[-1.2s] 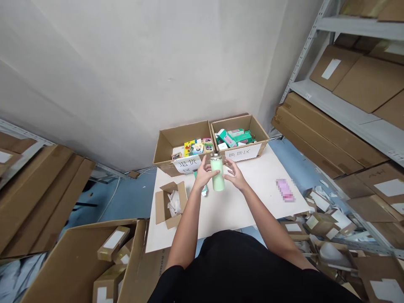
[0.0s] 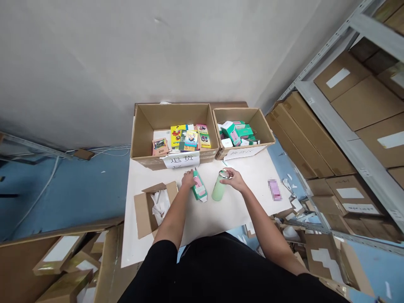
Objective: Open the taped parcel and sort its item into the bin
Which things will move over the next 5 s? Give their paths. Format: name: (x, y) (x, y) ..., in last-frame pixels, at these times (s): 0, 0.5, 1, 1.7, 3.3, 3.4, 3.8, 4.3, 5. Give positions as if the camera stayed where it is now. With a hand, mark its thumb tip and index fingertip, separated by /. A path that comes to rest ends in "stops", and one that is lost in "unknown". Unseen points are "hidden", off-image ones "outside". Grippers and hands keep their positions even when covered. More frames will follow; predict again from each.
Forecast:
light green bottle: (220, 185) (224, 178) (227, 189) (218, 196) hidden hidden hidden hidden hidden
green and pink product box: (199, 186) (211, 197) (213, 199) (211, 200) (246, 127) (247, 125) (241, 128) (242, 132) (242, 132)
left hand: (197, 184)/(195, 172) (211, 197)/(214, 192) (217, 202)/(218, 201) (213, 204)/(216, 202) (254, 133)/(247, 126) (255, 128)/(249, 120) (244, 127)/(237, 116) (237, 152)/(233, 142) (171, 215)/(165, 208)
right hand: (220, 182)/(223, 171) (230, 174)/(237, 166) (233, 184)/(239, 178) (218, 197)/(219, 188) unknown

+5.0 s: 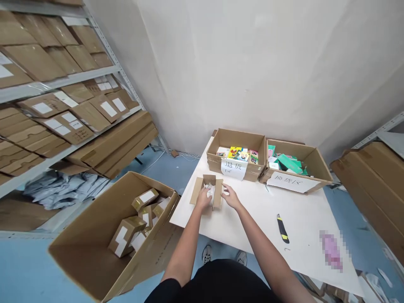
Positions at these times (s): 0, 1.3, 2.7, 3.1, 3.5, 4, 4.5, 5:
small open cardboard box with white packing: (208, 192) (298, 224) hidden hidden hidden hidden hidden hidden
left hand: (213, 195)/(211, 188) (277, 239)/(280, 236) unknown
right hand: (221, 193)/(220, 183) (295, 257)/(293, 252) unknown

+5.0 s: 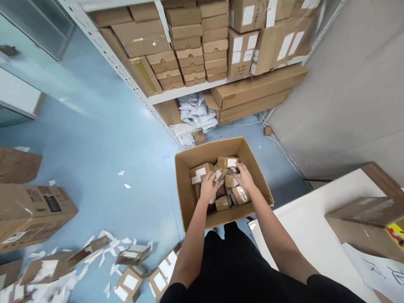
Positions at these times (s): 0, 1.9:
taped brown parcel with white label: (229, 163) (222, 177)

